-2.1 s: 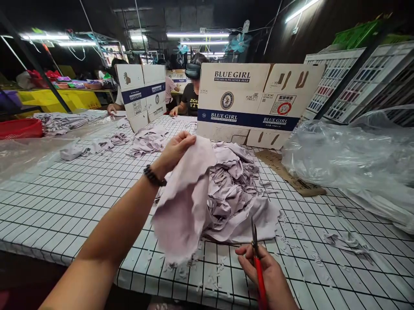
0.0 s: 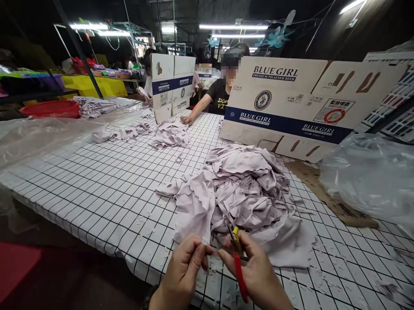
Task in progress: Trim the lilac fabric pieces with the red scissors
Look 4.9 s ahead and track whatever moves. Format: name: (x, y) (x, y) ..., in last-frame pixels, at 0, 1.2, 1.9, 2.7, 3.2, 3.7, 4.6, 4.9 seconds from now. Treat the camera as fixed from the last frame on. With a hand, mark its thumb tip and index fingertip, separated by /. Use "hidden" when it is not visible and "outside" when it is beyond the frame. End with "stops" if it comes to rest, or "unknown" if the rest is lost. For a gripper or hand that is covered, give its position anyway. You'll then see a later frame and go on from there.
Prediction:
red scissors: (237, 251) (235, 270) (241, 259) (273, 158) (307, 147) (301, 196) (296, 236) (233, 231)
lilac fabric piece: (195, 209) (196, 214) (197, 215) (213, 253) (176, 231) (214, 173) (230, 200) (228, 200)
left hand: (205, 246)/(213, 256) (213, 252)/(216, 270) (213, 250)/(224, 259) (189, 272)/(186, 225) (146, 183)/(153, 184) (211, 139)/(207, 143) (227, 238)/(220, 239) (219, 233)/(219, 239)
right hand: (216, 253)/(224, 247) (225, 270)/(243, 278) (218, 265)/(223, 246) (216, 172)/(233, 177) (258, 163)/(281, 165) unknown

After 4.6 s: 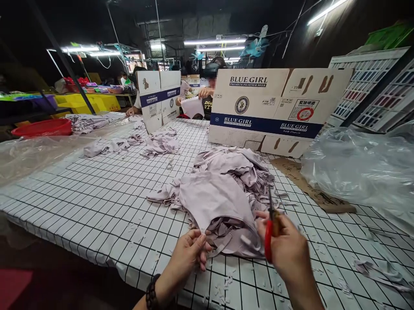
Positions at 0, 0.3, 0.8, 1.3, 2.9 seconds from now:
red scissors: (271, 224) (215, 226) (208, 223) (226, 238) (220, 246)
left hand: (210, 234)/(207, 236) (200, 229)/(204, 236) (193, 223)/(201, 229) (196, 224)/(202, 234) (198, 229)/(203, 237)
right hand: (252, 221)/(258, 221) (198, 229)/(206, 226) (192, 227)/(201, 224) (211, 240)/(221, 238) (212, 247)/(226, 254)

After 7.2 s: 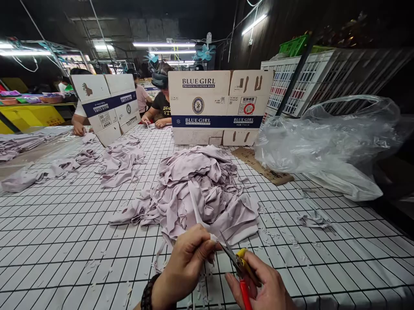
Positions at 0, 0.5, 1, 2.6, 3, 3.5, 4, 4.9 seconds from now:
red scissors: hidden (235, 266) (235, 267) (200, 210) (210, 218) (261, 203) (208, 210) (216, 242)
lilac fabric piece: (191, 211) (191, 211) (192, 211) (179, 239) (183, 245) (221, 243) (205, 253) (197, 239)
left hand: (214, 240)/(219, 256) (215, 245)/(212, 263) (213, 245)/(211, 262) unknown

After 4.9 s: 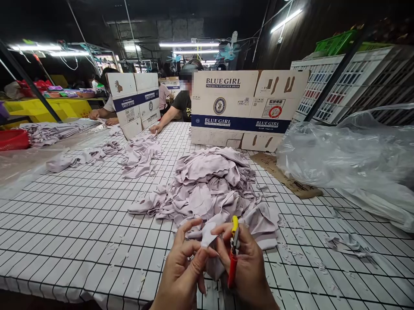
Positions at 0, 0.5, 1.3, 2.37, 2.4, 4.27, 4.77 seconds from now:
red scissors: (234, 250) (240, 263) (235, 273) (235, 276) (235, 276) hidden hidden
lilac fabric piece: (213, 243) (215, 248) (216, 247) (216, 247) (216, 247) (107, 128) (125, 164)
left hand: (207, 249)/(216, 258) (205, 248)/(212, 262) (208, 259)/(211, 279) (208, 258)/(213, 276) (208, 258)/(213, 276) (75, 90)/(79, 97) (194, 188)/(189, 186)
right hand: (215, 240)/(222, 241) (225, 278)/(237, 269) (227, 281)/(243, 283) (225, 277)/(246, 292) (226, 276)/(246, 291) unknown

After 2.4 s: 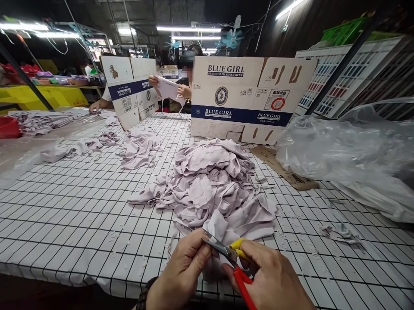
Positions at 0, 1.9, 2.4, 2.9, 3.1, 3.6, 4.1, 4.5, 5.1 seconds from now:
red scissors: (235, 261) hidden hidden (254, 237) (224, 222) (319, 243) (355, 254) (225, 176) (236, 226)
lilac fabric piece: (217, 234) (103, 116) (124, 154) stops
lilac fabric piece: hidden hidden (199, 190) (207, 217) (205, 223) (244, 246) (282, 270) (230, 228) (204, 220)
left hand: (210, 245)/(215, 261) (67, 71)/(71, 80) (194, 179)/(189, 177) (201, 234)/(202, 240) (209, 249)/(198, 254) (199, 216)/(200, 200) (261, 245)/(260, 261) (226, 219)/(233, 221) (214, 226)/(222, 235)

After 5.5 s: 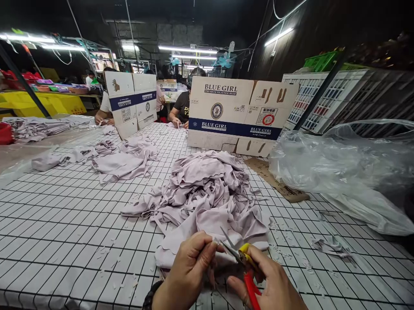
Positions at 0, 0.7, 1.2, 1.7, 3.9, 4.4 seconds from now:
red scissors: (245, 265) (240, 272) (240, 274) (255, 271) (245, 199) (222, 249)
lilac fabric piece: (197, 234) (197, 237) (197, 236) (199, 237) (189, 232) (188, 234)
left hand: (217, 244)/(220, 260) (219, 253)/(217, 271) (217, 253)/(218, 272) (214, 249)/(217, 266) (206, 257)/(211, 267) (199, 252)/(209, 259)
right hand: (231, 275)/(239, 268) (233, 279)/(247, 284) (233, 275)/(254, 291) (236, 271)/(254, 281) (225, 197)/(232, 198) (198, 257)/(208, 249)

